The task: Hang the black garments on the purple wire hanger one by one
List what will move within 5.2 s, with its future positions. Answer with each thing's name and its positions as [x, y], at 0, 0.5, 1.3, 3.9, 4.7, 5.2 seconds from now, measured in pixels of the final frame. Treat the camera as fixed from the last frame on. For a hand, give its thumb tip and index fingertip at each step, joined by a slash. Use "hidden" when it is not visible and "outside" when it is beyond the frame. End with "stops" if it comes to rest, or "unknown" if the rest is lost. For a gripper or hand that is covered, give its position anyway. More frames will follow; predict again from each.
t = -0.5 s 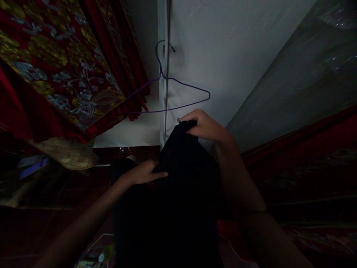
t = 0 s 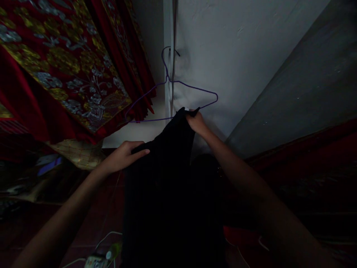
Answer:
black short-sleeved dress: [162, 182] [171, 174] [174, 168] [185, 162] [171, 166] [169, 167]
purple wire hanger: [169, 99] [169, 99] [170, 93] [200, 87] [177, 95] [177, 95]
right hand: [184, 114]/[183, 118] [187, 119]/[190, 122] [211, 103]/[213, 89] [263, 90]/[249, 94] [221, 135]/[222, 132] [178, 145]/[178, 160]

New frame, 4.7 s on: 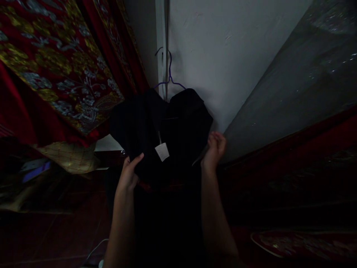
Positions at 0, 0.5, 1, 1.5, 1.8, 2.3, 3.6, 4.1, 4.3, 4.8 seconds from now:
black short-sleeved dress: [166, 167] [164, 168] [163, 168] [165, 172] [171, 173] stops
left hand: [146, 153]/[143, 152] [159, 163]/[157, 158] [156, 164]/[153, 158] [152, 163]/[136, 156] [167, 169]/[163, 161] [171, 168]/[170, 167] [170, 169]/[173, 170] [168, 169]/[170, 168] [159, 165]/[152, 157] [170, 158]/[170, 160]
right hand: [214, 135]/[215, 133] [172, 147]/[173, 161] [163, 142]/[161, 149] [168, 156]/[169, 165] [159, 172]/[158, 167] [175, 158]/[178, 151] [171, 163]/[173, 167] [170, 166]/[171, 170] [170, 164]/[171, 168] [170, 144]/[169, 150]

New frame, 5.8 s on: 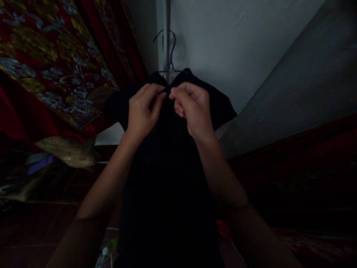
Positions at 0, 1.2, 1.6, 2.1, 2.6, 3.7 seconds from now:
black short-sleeved dress: [169, 164] [174, 176] [177, 193] [182, 182] [159, 183] [163, 174]
left hand: [167, 94]/[167, 94] [140, 138]/[143, 141] [175, 146]/[178, 147] [170, 172]/[168, 174] [144, 162]/[144, 162] [134, 102]/[130, 91]
right hand: [170, 84]/[174, 99] [178, 149]/[176, 155] [172, 155]/[170, 147] [191, 122]/[185, 117] [179, 118]/[173, 115] [188, 119]/[191, 124]

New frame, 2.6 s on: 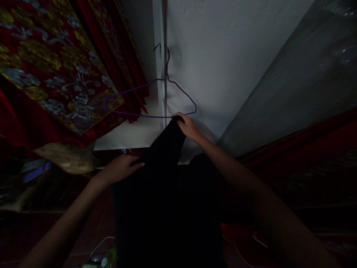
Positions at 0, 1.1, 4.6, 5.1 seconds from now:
black short-sleeved dress: [159, 186] [164, 177] [179, 173] [159, 186]
purple wire hanger: [161, 98] [161, 98] [159, 86] [134, 144]
left hand: [143, 166]/[143, 166] [133, 107]/[129, 97] [118, 55]/[145, 74] [131, 125]/[133, 114]
right hand: [178, 121]/[171, 118] [187, 122]/[189, 127] [228, 130]/[221, 138] [180, 130]/[177, 126]

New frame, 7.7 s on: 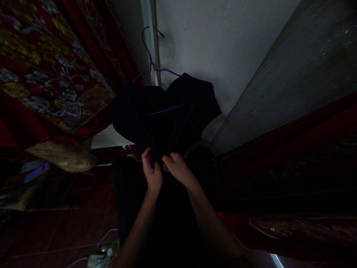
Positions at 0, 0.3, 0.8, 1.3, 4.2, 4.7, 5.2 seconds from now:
black short-sleeved dress: [166, 167] [165, 166] [165, 166] [165, 166] [167, 188] [176, 189] [156, 181]
left hand: [158, 161]/[151, 148] [168, 164]/[167, 160] [167, 161]/[172, 161] [167, 162]/[172, 160] [166, 148]/[170, 150] [158, 142]/[160, 149] [136, 135]/[130, 141]
right hand: [162, 157]/[164, 165] [160, 154]/[164, 157] [166, 156]/[169, 155] [165, 157]/[168, 159] [177, 133]/[162, 140] [165, 148]/[162, 146] [172, 111]/[167, 112]

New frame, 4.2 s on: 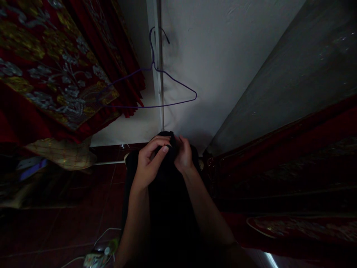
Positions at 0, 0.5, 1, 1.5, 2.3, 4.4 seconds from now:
black short-sleeved dress: [168, 186] [178, 188] [156, 180] [161, 175] [167, 163] [169, 162]
purple wire hanger: [152, 87] [152, 87] [152, 87] [152, 87] [155, 80] [154, 83]
left hand: [169, 147]/[173, 148] [160, 141]/[162, 148] [137, 134]/[131, 140] [114, 106]/[123, 107] [115, 84]/[119, 85] [116, 73]/[114, 83]
right hand: [178, 132]/[163, 139] [167, 147]/[165, 145] [173, 111]/[168, 111] [176, 110]/[177, 114] [209, 88]/[208, 85] [215, 82]/[194, 99]

